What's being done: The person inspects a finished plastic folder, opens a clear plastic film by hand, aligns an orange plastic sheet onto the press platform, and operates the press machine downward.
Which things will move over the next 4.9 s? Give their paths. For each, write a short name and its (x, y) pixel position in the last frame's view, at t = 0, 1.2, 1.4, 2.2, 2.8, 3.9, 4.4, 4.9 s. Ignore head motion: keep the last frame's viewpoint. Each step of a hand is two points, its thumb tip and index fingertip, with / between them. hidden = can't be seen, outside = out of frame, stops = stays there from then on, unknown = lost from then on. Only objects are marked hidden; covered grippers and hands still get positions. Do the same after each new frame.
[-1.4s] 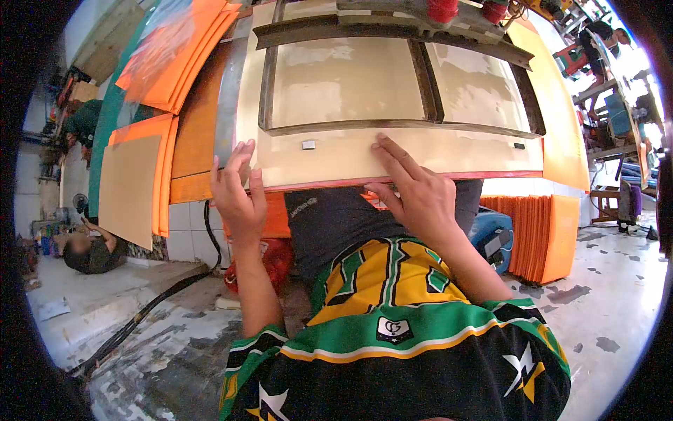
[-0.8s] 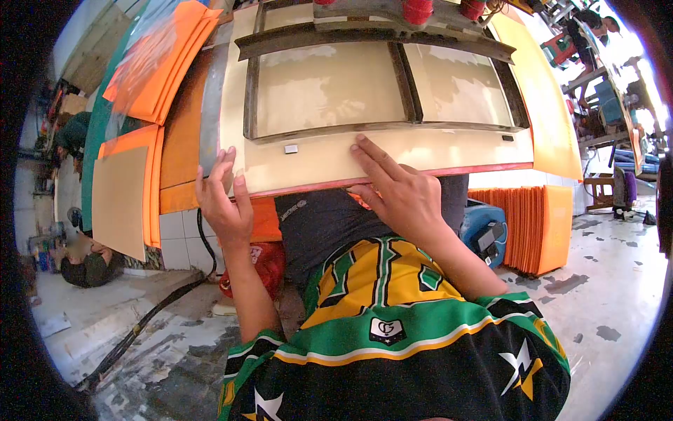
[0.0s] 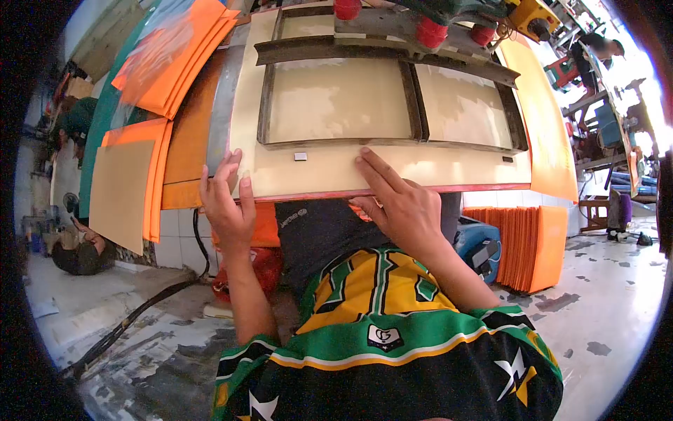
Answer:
left hand: (243, 176)/(236, 167) (248, 176)/(250, 153) stops

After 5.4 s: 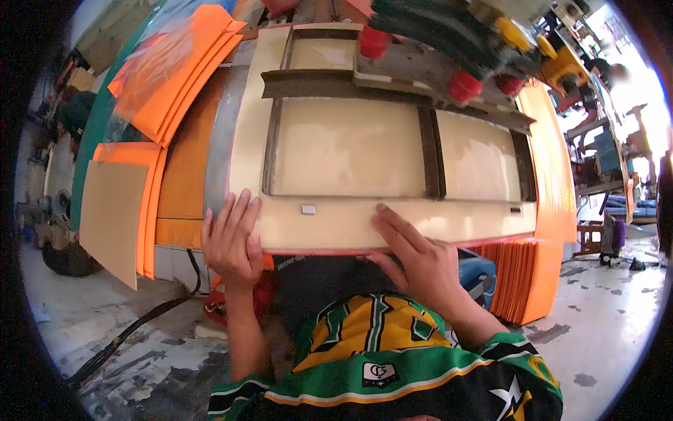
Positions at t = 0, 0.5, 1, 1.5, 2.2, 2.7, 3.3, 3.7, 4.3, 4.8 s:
left hand: (250, 230)/(253, 199) (250, 231)/(255, 204) (253, 238)/(257, 214) (247, 233)/(255, 208) (249, 228)/(253, 201) stops
right hand: (375, 258)/(381, 220) (384, 250)/(382, 225) (387, 253)/(384, 231) (391, 249)/(382, 233) (394, 243)/(384, 226) (384, 246)/(385, 221) (387, 246)/(393, 225) (384, 248)/(390, 226) stops

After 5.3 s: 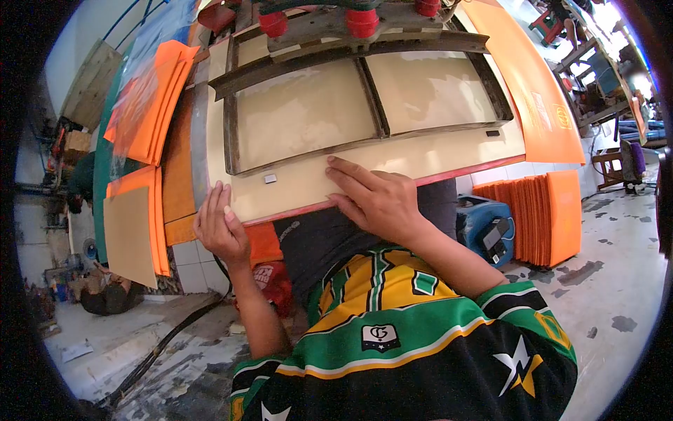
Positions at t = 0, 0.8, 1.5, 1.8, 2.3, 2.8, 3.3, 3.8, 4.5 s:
left hand: (225, 209)/(224, 187) (298, 122)/(298, 90) (302, 119)/(299, 93) (302, 118)/(298, 92) (301, 117)/(297, 93) (266, 134)/(266, 107) (156, 191)/(159, 179) (162, 50)/(161, 50) (194, 62)/(189, 57)
right hand: (339, 197)/(336, 173) (335, 196)/(332, 174) (336, 194)/(333, 175) (343, 192)/(339, 181) (346, 196)/(344, 188) (347, 206)/(352, 201) (348, 209)/(363, 207) (345, 209)/(367, 207) (356, 215)/(377, 214)

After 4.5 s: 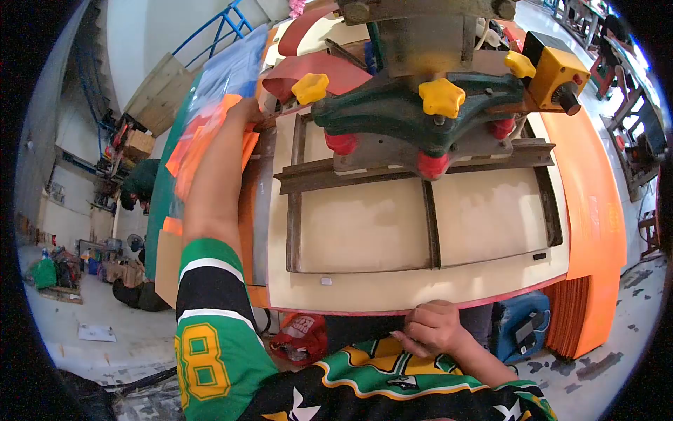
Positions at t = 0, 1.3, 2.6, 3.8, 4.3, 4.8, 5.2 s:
orange plastic sheet: (200, 142) (228, 137) (221, 138) (105, 121) (181, 401) (281, 416) (332, 381)
left hand: (261, 120)/(256, 113) (228, 97)/(222, 109) (223, 93)/(218, 98) unknown
right hand: (397, 330)/(414, 333) (395, 328)/(411, 330) (398, 327)/(412, 330) (390, 334)/(407, 333) (358, 375)/(367, 359) outside/(297, 383) (350, 420)/(360, 408)

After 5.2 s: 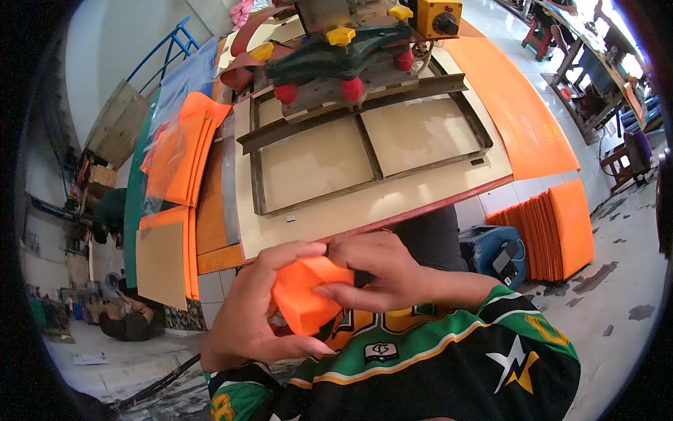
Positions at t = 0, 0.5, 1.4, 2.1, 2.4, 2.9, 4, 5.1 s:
orange plastic sheet: (308, 293) (216, 305) (367, 269) (407, 276) (403, 269) (415, 248) (412, 308) (409, 253)
left hand: (331, 327)/(310, 253) (147, 310)/(72, 256) (130, 306)/(133, 302) (207, 309)/(192, 300) (221, 297)/(205, 292) (185, 291)/(179, 289) (178, 322)/(176, 321) (233, 269)/(235, 276)
right hand: (326, 301)/(332, 283) (323, 326)/(318, 306) (537, 227)/(544, 216) (564, 232)/(565, 221) (552, 213)/(558, 206) (563, 192)/(563, 190) (597, 218)/(591, 212) (538, 167)/(538, 176)

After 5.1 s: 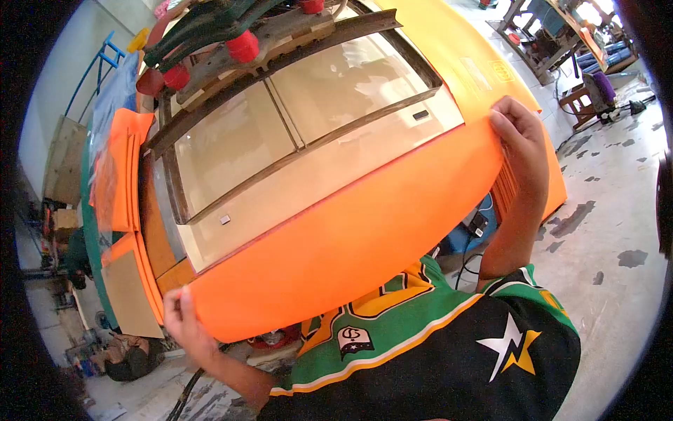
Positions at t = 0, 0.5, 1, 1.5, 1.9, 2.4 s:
orange plastic sheet: (347, 242) (346, 210) (328, 199) (317, 200) (311, 188) (308, 159)
left hand: (181, 291)/(186, 297) (200, 244)/(204, 253) (203, 241)/(202, 245) (197, 234)/(197, 238) (191, 220)/(191, 225) (172, 176)/(178, 172)
right hand: (495, 112)/(497, 123) (446, 97)/(450, 107) (440, 85)/(441, 87) (433, 74)/(432, 81) (423, 64)/(427, 74) (402, 44)/(404, 54)

